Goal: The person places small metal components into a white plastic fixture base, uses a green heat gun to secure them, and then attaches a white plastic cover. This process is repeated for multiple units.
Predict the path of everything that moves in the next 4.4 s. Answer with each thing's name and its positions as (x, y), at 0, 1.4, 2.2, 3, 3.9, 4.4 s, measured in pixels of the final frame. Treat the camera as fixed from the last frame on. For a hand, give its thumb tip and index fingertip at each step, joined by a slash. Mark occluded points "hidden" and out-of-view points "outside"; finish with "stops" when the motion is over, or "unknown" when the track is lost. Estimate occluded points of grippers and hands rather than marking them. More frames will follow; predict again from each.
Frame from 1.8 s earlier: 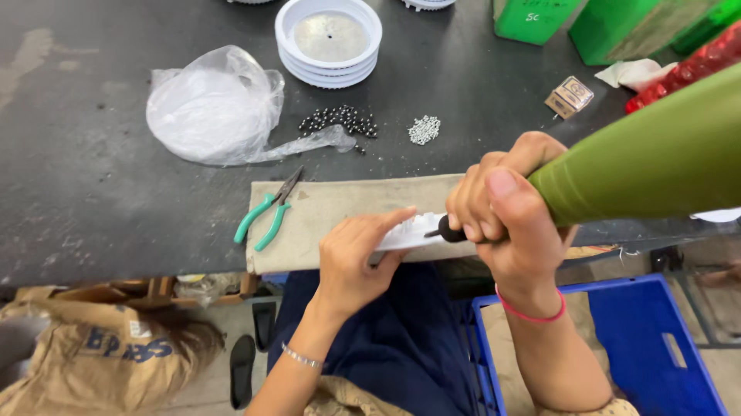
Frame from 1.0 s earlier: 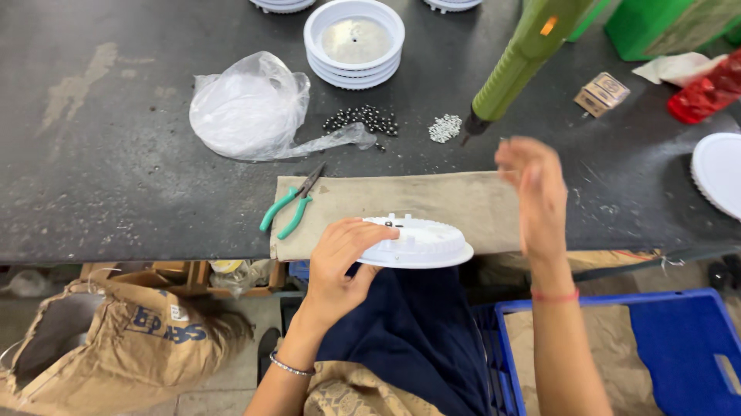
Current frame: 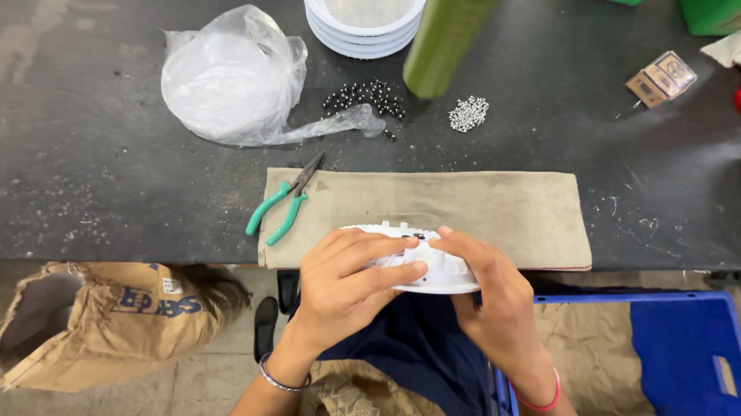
white round fixture with cover: (408, 259) (440, 239) (441, 239) (418, 270) (410, 271) (407, 267)
left hand: (410, 286)/(420, 265) (426, 262)/(438, 239) (425, 262)/(431, 239) (415, 301)/(427, 267) (416, 300)/(423, 265) (410, 293)/(414, 258)
right hand: (453, 272)/(444, 236) (474, 126)/(475, 119) (490, 142)/(490, 140) (480, 313)/(470, 296) (462, 295)/(447, 283) (459, 290)/(447, 279)

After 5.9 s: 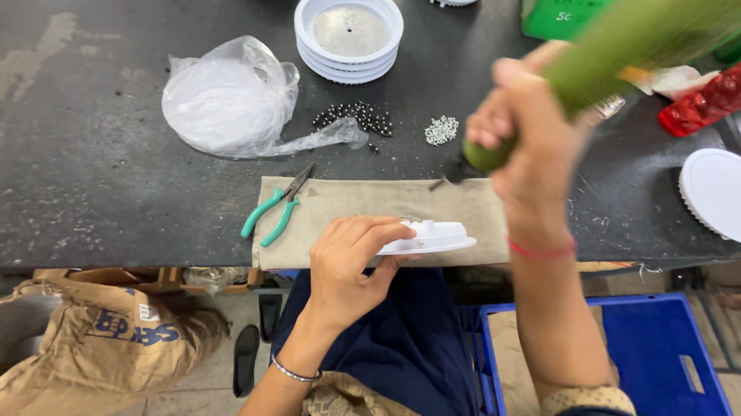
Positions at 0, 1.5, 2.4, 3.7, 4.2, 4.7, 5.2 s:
green electric screwdriver: (591, 69) (669, 199) (673, 211) (536, 55) (450, 39) stops
white round fixture with cover: (415, 238) (420, 243) (423, 235) (350, 235) (370, 234) (417, 254) (429, 255)
left hand: (407, 252)/(405, 233) (411, 254)/(412, 226) (415, 248)/(405, 199) (312, 236)/(310, 207) (311, 202)/(311, 182) (365, 226)/(368, 209) (369, 216)/(375, 203)
right hand: (509, 66)/(525, 86) (605, 180)/(599, 209) (566, 193)/(583, 202) (476, 68)/(507, 48) (476, 235)/(459, 189) (471, 238)/(457, 224) (485, 259)/(464, 243)

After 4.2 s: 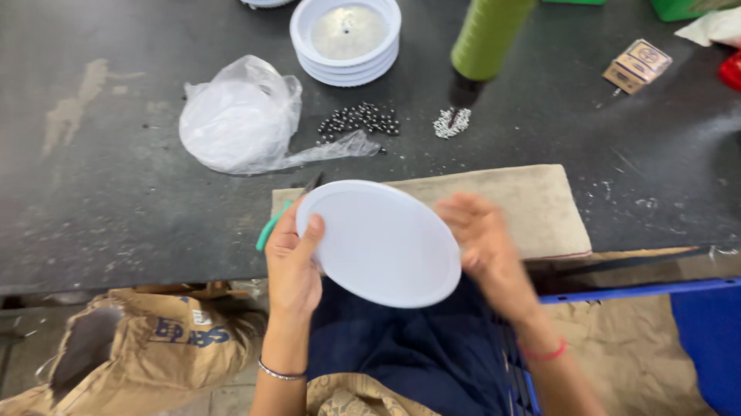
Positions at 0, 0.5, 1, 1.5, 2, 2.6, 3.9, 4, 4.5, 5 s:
white round fixture with cover: (379, 244) (431, 260) (444, 260) outside outside outside hidden hidden hidden hidden
white round fixture base: (345, 28) (345, 28) (345, 28) (345, 28) (345, 28) (345, 28) (356, 15) (357, 14) (352, 9) (274, 29)
left hand: (316, 219)/(316, 198) (375, 236)/(379, 217) (378, 225)/(387, 209) (387, 219)/(377, 194) (391, 220)/(384, 196) (394, 223)/(390, 199) (373, 58)/(365, 40) (370, 56)/(364, 41) (340, 26)/(351, 16) (250, 74)/(246, 62)
right hand: (478, 243)/(464, 192) (487, 240)/(473, 225) (503, 262)/(483, 244) outside outside outside (516, 170)/(516, 160) stops

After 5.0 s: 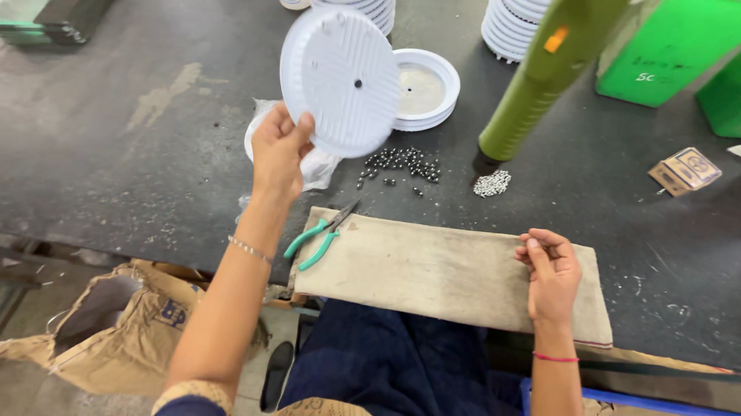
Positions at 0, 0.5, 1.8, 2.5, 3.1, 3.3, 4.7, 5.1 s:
green electric screwdriver: (542, 72) (542, 72) (542, 72) (542, 72) (542, 72) (542, 72) (679, 300) (715, 284)
white round fixture base: (340, 82) (400, 208) (416, 282) (427, 261) (431, 255) stops
left hand: (311, 114)/(310, 104) (348, 226)/(358, 216) (406, 217)/(417, 222) (431, 229)/(434, 189) (418, 318)/(388, 227) (417, 319)/(390, 225) (430, 261)/(433, 252) (430, 265)/(434, 255)

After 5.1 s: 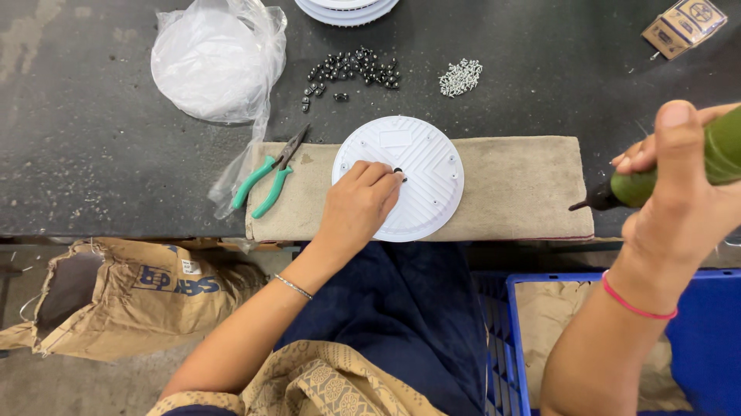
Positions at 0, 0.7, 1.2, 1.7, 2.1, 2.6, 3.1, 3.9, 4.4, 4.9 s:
green electric screwdriver: (700, 159) (629, 80) (572, 61) (525, 68) (516, 72) (509, 70) (530, 66) (504, 66) (563, 24) outside
white round fixture base: (397, 178) (397, 178) (397, 178) (397, 178) (397, 178) (397, 178) (397, 178) (397, 178) (401, 173) (386, 192)
small black clamp with screws: (402, 179) (400, 179) (400, 179) (398, 177) (399, 176) (400, 175) (401, 175) (401, 175) (401, 175) (385, 196)
left hand: (397, 188)/(400, 177) (384, 211)/(397, 175) (385, 212)/(397, 176) (388, 213)/(396, 173) (389, 212)/(395, 170) (391, 212)/(395, 171) (392, 205)/(377, 162) (391, 199)/(355, 146) (381, 238)/(361, 215) (362, 246)/(376, 227)
right hand: (671, 124)/(670, 150) (553, 70)/(564, 95) (466, 78)/(476, 100) (432, 83)/(444, 108) (422, 84)/(435, 107) (422, 90)/(433, 105) (429, 84)/(438, 104) (410, 88)/(422, 102) (486, 75)/(471, 84) (476, 129)/(462, 129)

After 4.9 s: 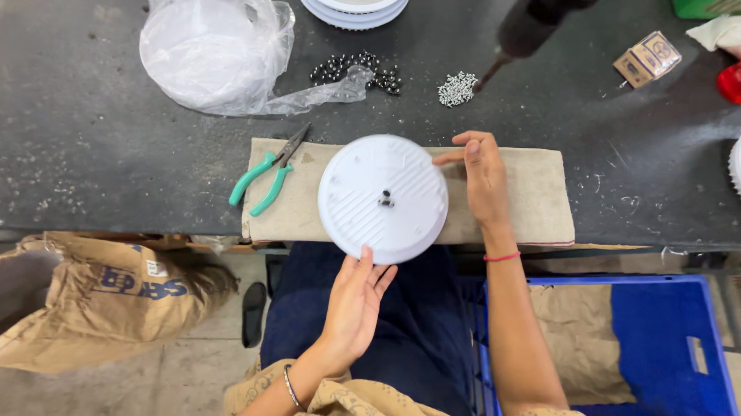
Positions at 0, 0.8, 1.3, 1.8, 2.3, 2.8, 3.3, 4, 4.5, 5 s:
white round fixture base: (383, 199) (399, 208) (419, 181) (422, 174) stops
clear plastic bag of covers: (215, 55) (215, 55) (215, 55) (232, 42) (211, 61) (196, 106) (184, 103) (183, 103) (173, 87) (179, 88)
translucent white round cover: hidden hidden hidden hidden hidden hidden (187, 101) (217, 45) (353, 172) (429, 242)
left hand: (363, 252)/(374, 233) (341, 253)/(353, 246) (341, 213)/(369, 193) (233, 28)/outside (107, 36)/(98, 31) (105, 103)/(105, 101) (101, 113)/(120, 121) (165, 103)/(139, 92) (117, 115)/(95, 100) (361, 250)/(362, 223)
right hand: (476, 144)/(459, 143) (461, 191)/(452, 175) (495, 168)/(501, 154) (516, 151)/(516, 148) (517, 150)/(516, 150) (335, 160)/(329, 155) (219, 147)/(215, 138) outside (436, 157)/(409, 143) (513, 243)/(483, 219)

